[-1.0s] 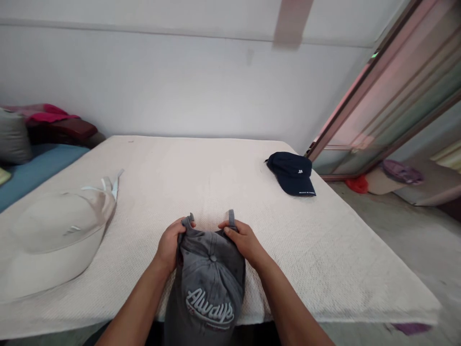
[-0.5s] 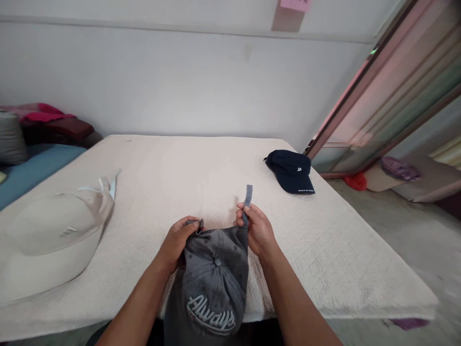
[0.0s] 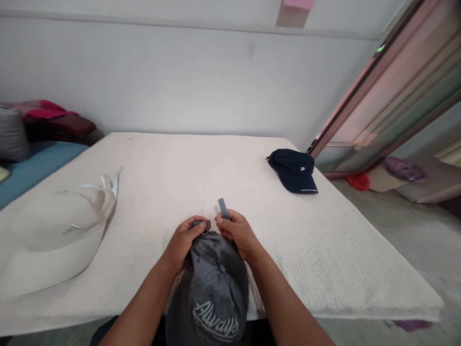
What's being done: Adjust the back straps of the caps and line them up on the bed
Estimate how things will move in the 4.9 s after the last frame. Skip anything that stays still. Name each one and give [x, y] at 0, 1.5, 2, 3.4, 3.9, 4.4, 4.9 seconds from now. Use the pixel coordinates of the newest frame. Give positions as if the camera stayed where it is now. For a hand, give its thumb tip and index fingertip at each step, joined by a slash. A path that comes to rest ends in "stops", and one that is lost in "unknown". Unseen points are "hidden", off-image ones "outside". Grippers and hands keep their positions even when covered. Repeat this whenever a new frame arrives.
gray cap with white script lettering: [214, 288] [211, 293] [211, 293] [211, 299] stops
left hand: [207, 223]/[207, 222] [203, 224]/[204, 229] [202, 224]/[205, 228] [206, 232]/[206, 239] [208, 232]/[205, 233] [208, 236]/[205, 234] [203, 229]/[201, 234]
right hand: [218, 219]/[219, 220] [214, 225]/[212, 231] [214, 228]/[211, 233] [211, 234]/[215, 241] [212, 230]/[213, 240] [212, 229]/[214, 240] [214, 236]/[215, 238]

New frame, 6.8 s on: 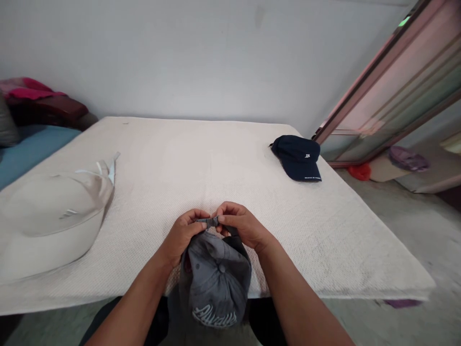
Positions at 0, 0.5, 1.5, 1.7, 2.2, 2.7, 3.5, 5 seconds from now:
right hand: [218, 218]/[220, 218] [215, 225]/[216, 224] [214, 227]/[216, 226] [212, 226]/[214, 225] [215, 229]/[217, 227] [217, 228]/[217, 227] [216, 228]/[216, 226] [214, 225]/[214, 222]

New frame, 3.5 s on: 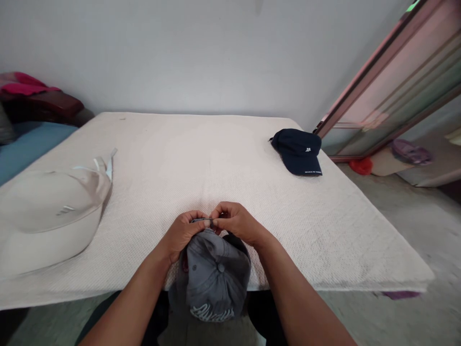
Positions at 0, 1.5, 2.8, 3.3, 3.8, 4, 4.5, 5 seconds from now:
left hand: [212, 222]/[209, 221] [209, 220]/[206, 219] [208, 216]/[206, 215] [209, 217]/[207, 216] [205, 219]/[207, 219] [205, 219]/[206, 219] stops
right hand: [214, 223]/[215, 221] [213, 220]/[212, 218] [210, 216]/[212, 212] [211, 219]/[210, 215] [211, 218]/[209, 215] [210, 218]/[208, 216] [210, 219]/[205, 215] [210, 223]/[203, 216]

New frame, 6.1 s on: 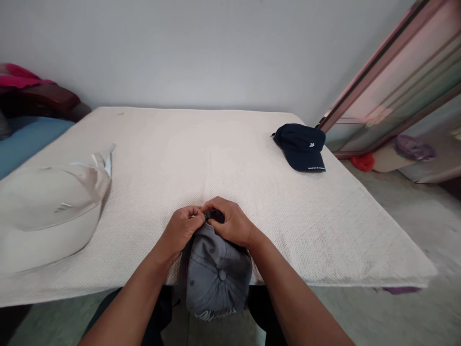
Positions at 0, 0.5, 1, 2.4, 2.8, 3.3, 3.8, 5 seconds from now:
left hand: [205, 219]/[203, 222] [206, 218]/[205, 222] [207, 216]/[207, 219] [209, 215]/[210, 218] [206, 215]/[205, 220] [206, 216]/[204, 220] [210, 216]/[206, 216] [210, 217]/[213, 213]
right hand: [214, 220]/[204, 213] [213, 219]/[207, 213] [211, 220]/[205, 214] [209, 221]/[206, 217] [210, 223]/[206, 216] [217, 216]/[217, 212] [216, 212]/[216, 215] [228, 203]/[231, 201]

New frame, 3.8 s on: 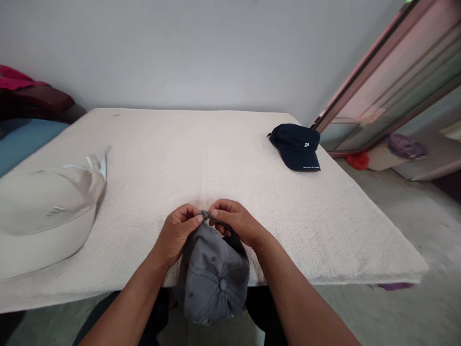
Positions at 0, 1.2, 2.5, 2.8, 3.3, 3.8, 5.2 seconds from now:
left hand: [205, 217]/[201, 217] [205, 218]/[208, 215] [207, 213]/[202, 211] [206, 217]/[206, 218] [207, 218]/[205, 221] [208, 220]/[206, 225] [202, 214]/[203, 219]
right hand: [211, 213]/[211, 216] [223, 204]/[225, 202] [212, 212]/[212, 207] [210, 212]/[210, 208] [208, 221]/[203, 213] [211, 224]/[207, 217] [215, 220]/[206, 212]

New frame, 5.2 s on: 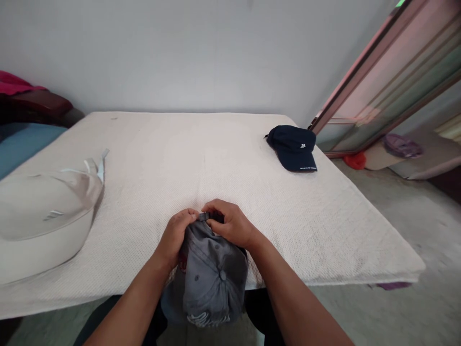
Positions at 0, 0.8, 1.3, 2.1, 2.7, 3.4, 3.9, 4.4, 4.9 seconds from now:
gray cap with white script lettering: [212, 277] [212, 278] [211, 278] [212, 280] [213, 280] [211, 278] [209, 277] [205, 273] [193, 262]
left hand: [199, 217]/[200, 221] [201, 216]/[200, 222] [202, 217]/[195, 223] [202, 219]/[200, 226] [201, 220]/[196, 225] [194, 214]/[195, 221] [199, 216]/[200, 216] [188, 208]/[193, 213] [179, 203]/[185, 205]
right hand: [212, 222]/[203, 215] [209, 222]/[203, 215] [206, 220]/[202, 215] [209, 222]/[201, 219] [208, 220]/[198, 216] [207, 219]/[198, 215] [209, 214]/[206, 207] [214, 222]/[209, 216] [215, 211]/[214, 215]

